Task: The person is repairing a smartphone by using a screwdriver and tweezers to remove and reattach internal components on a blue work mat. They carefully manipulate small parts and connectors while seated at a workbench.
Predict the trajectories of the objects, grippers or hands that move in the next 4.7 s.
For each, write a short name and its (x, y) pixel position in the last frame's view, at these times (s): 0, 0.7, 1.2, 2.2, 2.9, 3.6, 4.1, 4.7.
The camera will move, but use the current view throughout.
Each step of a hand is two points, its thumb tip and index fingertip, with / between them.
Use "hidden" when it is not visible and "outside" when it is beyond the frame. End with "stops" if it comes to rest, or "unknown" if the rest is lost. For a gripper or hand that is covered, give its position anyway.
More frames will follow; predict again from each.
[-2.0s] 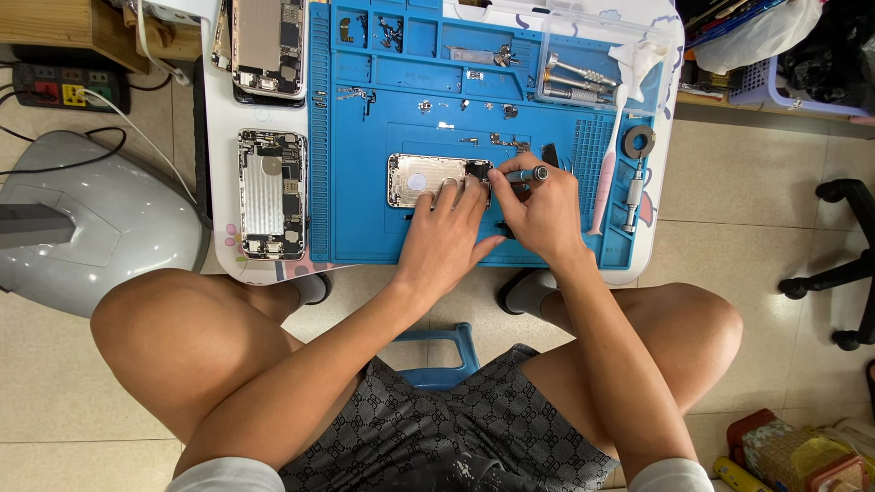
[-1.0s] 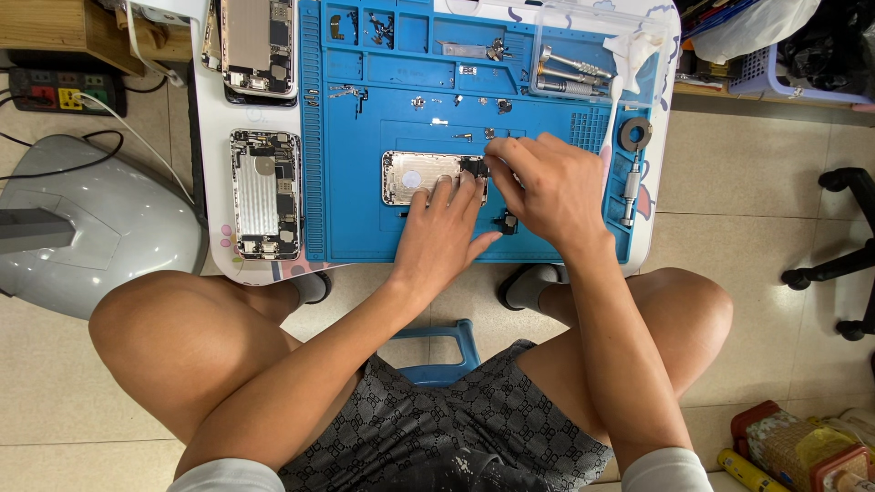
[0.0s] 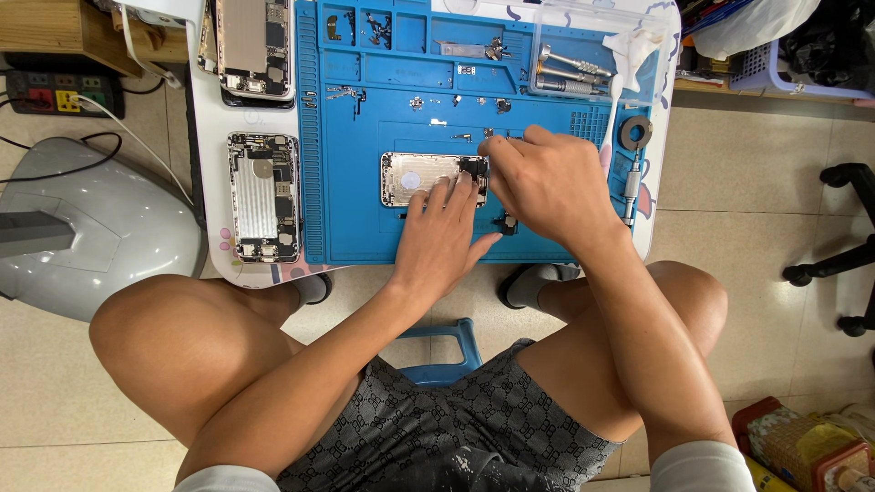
blue precision screwdriver: hidden hidden hidden hidden hidden hidden (551, 193) (523, 193)
right hand: (497, 158)/(501, 161) (487, 155)/(496, 154) (489, 156)/(498, 157) (492, 160)/(503, 159) (492, 159)/(500, 159) (488, 158)/(492, 142) (530, 185)/(548, 169) (507, 185)/(520, 182)

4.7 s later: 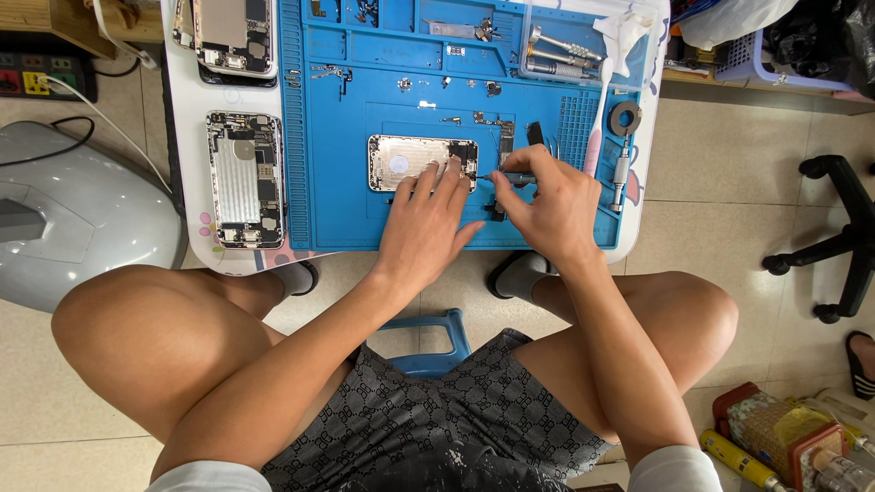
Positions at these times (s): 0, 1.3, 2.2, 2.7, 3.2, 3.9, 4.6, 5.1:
blue precision screwdriver: (511, 178) (513, 176) (510, 172) (491, 169) (500, 175) (616, 165) (632, 155) (661, 135)
left hand: (481, 224)/(463, 181) (480, 227)/(464, 182) (482, 228)/(465, 181) (478, 229)/(463, 181) (479, 225)/(467, 179) (477, 216)/(472, 179) (476, 209)/(470, 173) (431, 203)/(427, 206)
right hand: (495, 169)/(508, 166) (497, 163)/(508, 163) (495, 171)/(496, 169) (489, 172)/(485, 170) (489, 170)/(493, 166) (602, 156)/(615, 135) (626, 159)/(632, 144) (667, 137)/(670, 121)

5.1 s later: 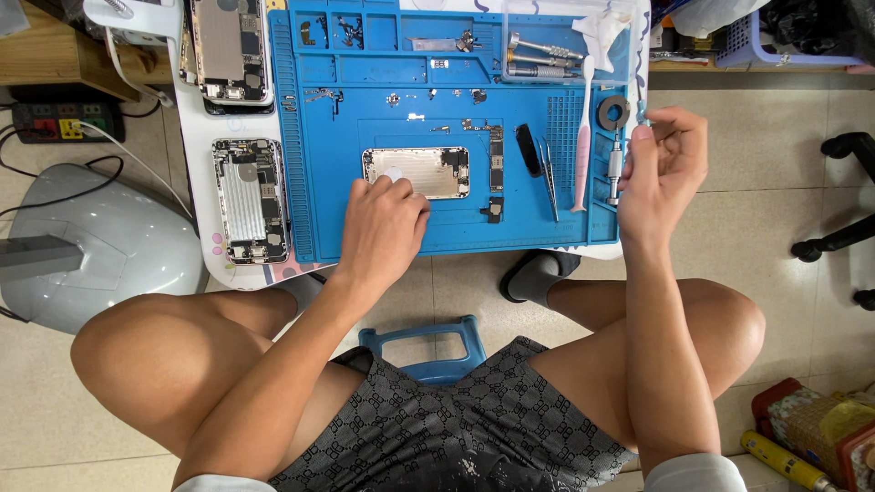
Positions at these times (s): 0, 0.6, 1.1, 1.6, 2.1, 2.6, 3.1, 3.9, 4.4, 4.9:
blue precision screwdriver: (643, 126) (641, 134) (619, 136) (608, 137) (586, 147) (548, 162) (542, 164) (536, 157) (505, 165) (495, 166)
left hand: (427, 210)/(424, 213) (427, 207)/(425, 215) (431, 210)/(429, 216) (411, 152)/(414, 162) (451, 161)/(467, 168) (466, 169)/(481, 172) (464, 170)/(480, 173) (455, 206)/(449, 185) (465, 215)/(452, 182) (464, 212)/(450, 179)
right hand: (649, 128)/(650, 111) (626, 133)/(634, 111) (608, 134)/(620, 111) (596, 128)/(624, 100) (588, 137)/(571, 135) (511, 149)/(522, 157) (509, 150)/(522, 157) (517, 143)/(515, 149) (479, 157)/(488, 166) (468, 162)/(480, 168)

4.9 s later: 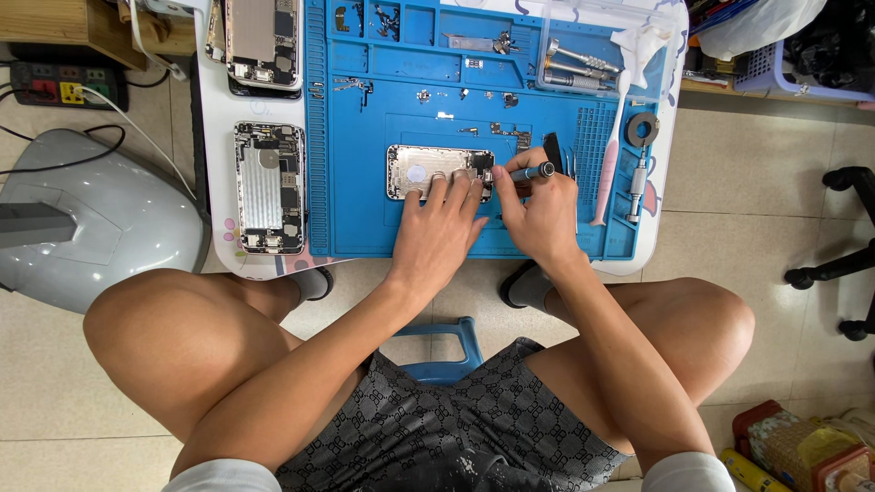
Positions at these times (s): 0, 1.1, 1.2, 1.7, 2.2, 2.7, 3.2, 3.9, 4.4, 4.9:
blue precision screwdriver: (524, 174) (517, 175) (515, 175) (514, 169) (512, 169) (506, 168) (485, 164) (490, 161) (494, 165) (495, 170)
left hand: (486, 216)/(475, 182) (486, 219)/(477, 183) (486, 221)/(476, 183) (483, 213)/(475, 186) (482, 210)/(476, 186) (480, 210)/(479, 180) (481, 211)/(478, 181) (482, 207)/(473, 163) (485, 204)/(472, 161) (487, 205)/(466, 181)
right hand: (497, 166)/(508, 174) (489, 170)/(502, 175) (488, 171)/(502, 175) (483, 174)/(512, 141) (484, 163)/(492, 168) (498, 166)/(494, 161) (495, 162)/(494, 166) (494, 164)/(496, 159) (494, 166)/(500, 158) (497, 173)/(510, 176)

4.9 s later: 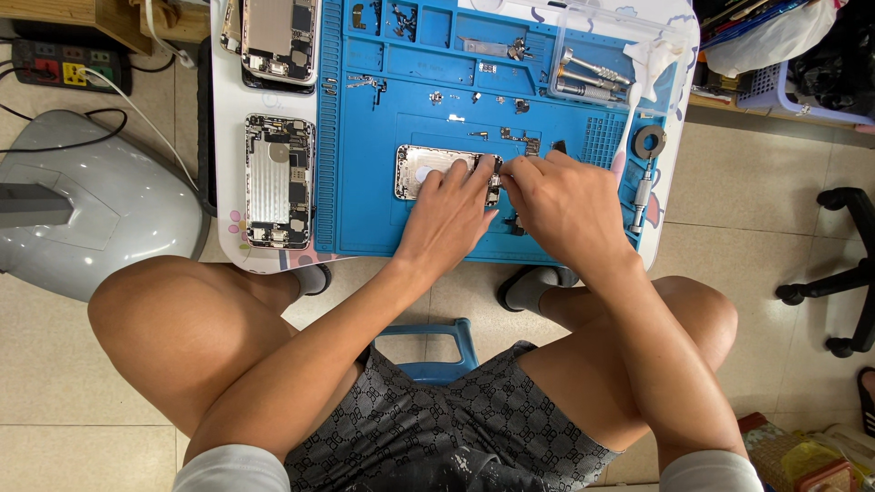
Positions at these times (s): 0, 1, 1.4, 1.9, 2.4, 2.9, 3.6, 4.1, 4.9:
blue precision screwdriver: (507, 174) (510, 183) (509, 171) hidden hidden hidden (627, 185) (668, 180) (649, 191)
left hand: (495, 208)/(475, 183) (497, 216)/(487, 169) (495, 222)/(486, 181) (491, 223)/(487, 181) (490, 226)/(487, 179) (495, 221)/(489, 176) (507, 218)/(497, 170) (504, 216)/(500, 173) (513, 211)/(497, 171)
right hand: (508, 176)/(521, 181) (509, 181)/(509, 161) (512, 177)/(517, 173) (514, 176)/(518, 177) (506, 174)/(511, 172) (519, 176)/(519, 173) (620, 174)/(611, 169) (658, 175)/(659, 164) (642, 194)/(651, 180)

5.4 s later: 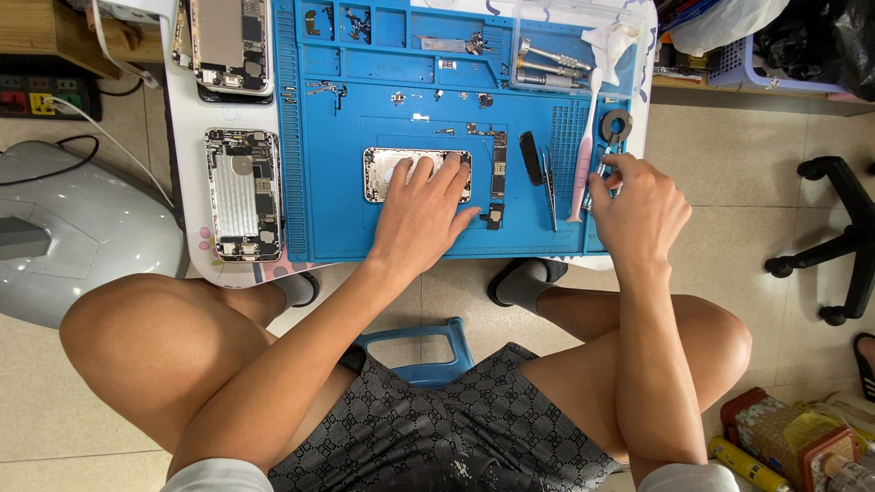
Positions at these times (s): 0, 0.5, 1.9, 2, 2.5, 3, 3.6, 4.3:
blue precision screwdriver: (602, 178) (599, 160) stops
metal tweezers: (550, 187) (549, 178) (495, 169) (494, 169) (493, 169) (501, 167) stops
right hand: (598, 178)/(605, 164) (548, 194)/(559, 198) (506, 168)/(499, 171) (506, 168)/(499, 171) (503, 168)/(497, 171) (511, 164)/(505, 167) stops

